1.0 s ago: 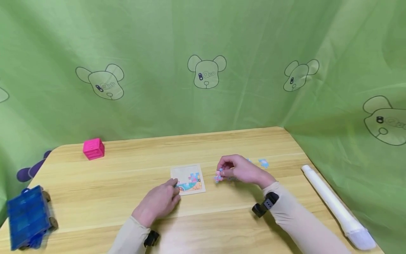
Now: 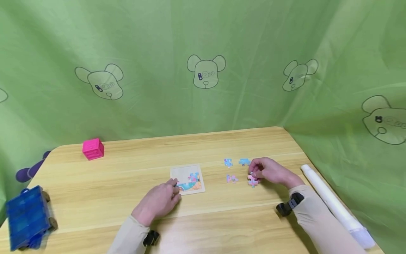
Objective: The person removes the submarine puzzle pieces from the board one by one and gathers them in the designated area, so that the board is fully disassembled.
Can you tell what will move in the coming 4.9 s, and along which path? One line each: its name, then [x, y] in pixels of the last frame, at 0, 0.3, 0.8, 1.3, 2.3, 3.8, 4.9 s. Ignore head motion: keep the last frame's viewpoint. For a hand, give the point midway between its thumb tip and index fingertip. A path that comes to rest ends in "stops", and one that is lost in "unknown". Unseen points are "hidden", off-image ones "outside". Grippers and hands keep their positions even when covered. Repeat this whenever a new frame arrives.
right hand: [261, 174] [259, 172] [258, 169] [228, 167] [202, 176] [203, 173] [207, 171]

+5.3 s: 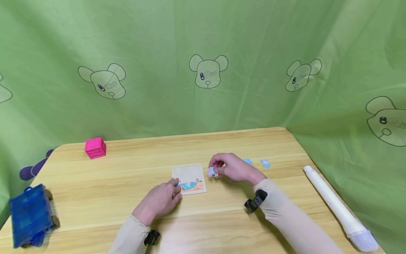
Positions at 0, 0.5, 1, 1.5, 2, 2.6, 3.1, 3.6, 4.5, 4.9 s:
blue and lilac jigsaw piece: [213, 172] [235, 173] [268, 178] [274, 179] stops
right hand: [222, 169] [245, 169] [276, 173] [283, 175] [280, 176] [257, 164] [209, 178] [197, 182] [191, 185] [191, 184]

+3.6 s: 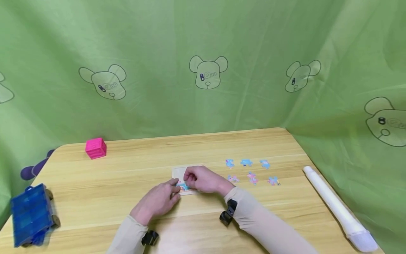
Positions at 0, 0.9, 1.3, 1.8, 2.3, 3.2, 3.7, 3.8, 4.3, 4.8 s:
teal and orange striped corner jigsaw piece: [181, 188] [180, 187] [180, 186] [180, 186] [185, 185] [192, 184] [218, 185] [224, 189] [237, 197] [238, 201]
right hand: [197, 182] [190, 185] [191, 184] [192, 179] [197, 178] [202, 176] [227, 180] [232, 182] [246, 189] [245, 192]

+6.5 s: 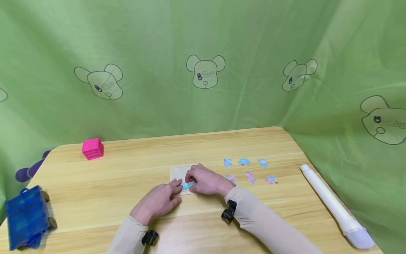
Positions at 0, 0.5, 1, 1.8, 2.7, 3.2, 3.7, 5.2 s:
turquoise edge jigsaw piece: [188, 186] [186, 186] [186, 185] [184, 186] [186, 187] [198, 185] [216, 185] [255, 198]
right hand: [198, 185] [196, 185] [196, 186] [196, 184] [198, 180] [210, 179] [228, 181] [266, 194]

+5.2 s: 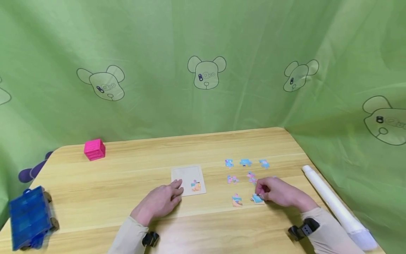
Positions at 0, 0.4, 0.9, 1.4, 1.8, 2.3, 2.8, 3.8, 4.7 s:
orange corner jigsaw piece: [196, 186] [196, 186] [196, 186] [196, 186] [196, 186] [195, 186] [195, 187] [196, 186] [230, 189]
right hand: [268, 195] [267, 195] [256, 185] [223, 182] [207, 182] [203, 184] [204, 184] [205, 182] [238, 183]

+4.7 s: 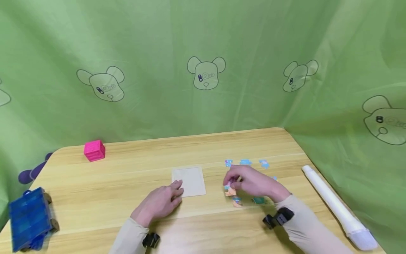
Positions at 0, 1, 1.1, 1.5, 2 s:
orange corner jigsaw piece: [230, 190] [285, 202] stops
right hand: [238, 184] [291, 195] [292, 195] [290, 195] [288, 195]

